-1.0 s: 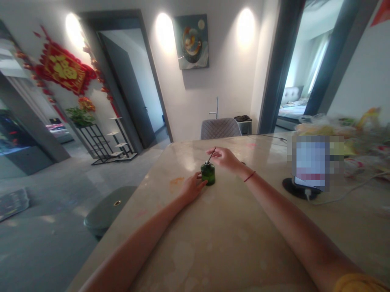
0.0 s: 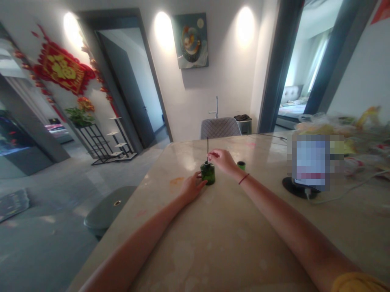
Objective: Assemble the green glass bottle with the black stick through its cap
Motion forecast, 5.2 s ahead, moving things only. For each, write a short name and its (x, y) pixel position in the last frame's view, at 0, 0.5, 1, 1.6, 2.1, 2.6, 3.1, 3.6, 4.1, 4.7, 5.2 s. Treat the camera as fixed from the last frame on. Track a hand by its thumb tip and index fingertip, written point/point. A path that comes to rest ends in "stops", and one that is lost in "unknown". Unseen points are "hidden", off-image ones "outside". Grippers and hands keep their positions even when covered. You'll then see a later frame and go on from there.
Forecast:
green glass bottle: (208, 174) (208, 173) (208, 174) (208, 172) (207, 172) (218, 146) (222, 140) (214, 139) (212, 151) (213, 150) (210, 148)
thin black stick: (208, 150) (211, 148) (216, 150) (216, 151) (215, 149) (231, 116) (238, 106) (224, 97) (226, 120) (215, 113) (208, 113)
left hand: (206, 182)/(203, 173) (206, 182)/(204, 173) (206, 182)/(204, 173) (205, 183)/(203, 173) (206, 182)/(202, 171) (216, 157)/(216, 146) (227, 150)/(217, 134) (213, 147)/(213, 136) (212, 159)/(217, 150) (207, 141)/(214, 147) (203, 137)/(211, 143)
right hand: (208, 155)/(207, 159) (210, 158)/(210, 159) (209, 172)/(208, 165) (207, 179)/(207, 166) (206, 178)/(205, 167) (214, 149)/(217, 142) (217, 140)/(224, 136) (221, 136)/(217, 130) (215, 153)/(214, 142) (213, 149)/(217, 140) (212, 152)/(215, 138)

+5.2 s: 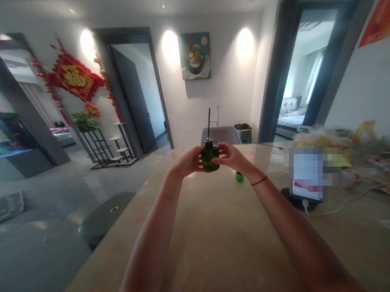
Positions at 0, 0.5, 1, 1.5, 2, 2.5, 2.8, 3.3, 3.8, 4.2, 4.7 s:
green glass bottle: (210, 157) (211, 158) (211, 157) (212, 159) (211, 160) (212, 161) (212, 162) (211, 159) (216, 153) (220, 151) (218, 150)
thin black stick: (209, 124) (204, 124) (204, 122) (200, 124) (194, 125) (192, 126) (194, 125) (196, 125) (204, 119) (207, 116) (206, 113)
left hand: (204, 146)/(211, 152) (205, 146)/(214, 153) (200, 145)/(218, 157) (201, 146)/(218, 162) (200, 147)/(219, 159) (200, 147)/(220, 159) (200, 147)/(219, 158) (201, 143)/(216, 156) (214, 171)/(212, 141) (217, 165)/(216, 140) (211, 162)/(212, 138)
right hand: (212, 161)/(215, 147) (212, 163)/(212, 152) (210, 162)/(212, 148) (216, 163)/(210, 148) (212, 163)/(210, 147) (210, 166)/(208, 149) (210, 169)/(206, 151) (210, 168)/(208, 153) (213, 156)/(213, 149) (215, 154)/(217, 145) (222, 153)/(218, 140)

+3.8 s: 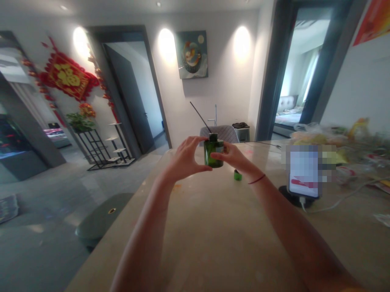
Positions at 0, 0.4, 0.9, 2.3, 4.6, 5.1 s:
green glass bottle: (214, 152) (217, 150) (215, 149) (210, 173) hidden (206, 172)
thin black stick: (201, 118) (204, 115) (203, 112) (205, 148) hidden (199, 151)
left hand: (211, 170)/(209, 140) (214, 164)/(213, 139) (209, 161)/(209, 137) (204, 181)/(206, 166) (204, 188)/(199, 186) (200, 183)/(196, 185)
right hand: (210, 156)/(211, 148) (212, 154)/(214, 144) (220, 152)/(215, 139) (208, 177)/(208, 168) unknown

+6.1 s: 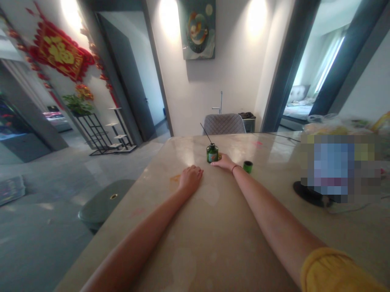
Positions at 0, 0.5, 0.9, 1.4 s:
left hand: (202, 171)/(200, 174) (197, 171)/(197, 161) (193, 174)/(200, 155) (202, 171)/(203, 165)
right hand: (212, 164)/(212, 157) (217, 163)/(222, 152) (234, 175)/(224, 157) (234, 174)/(226, 160)

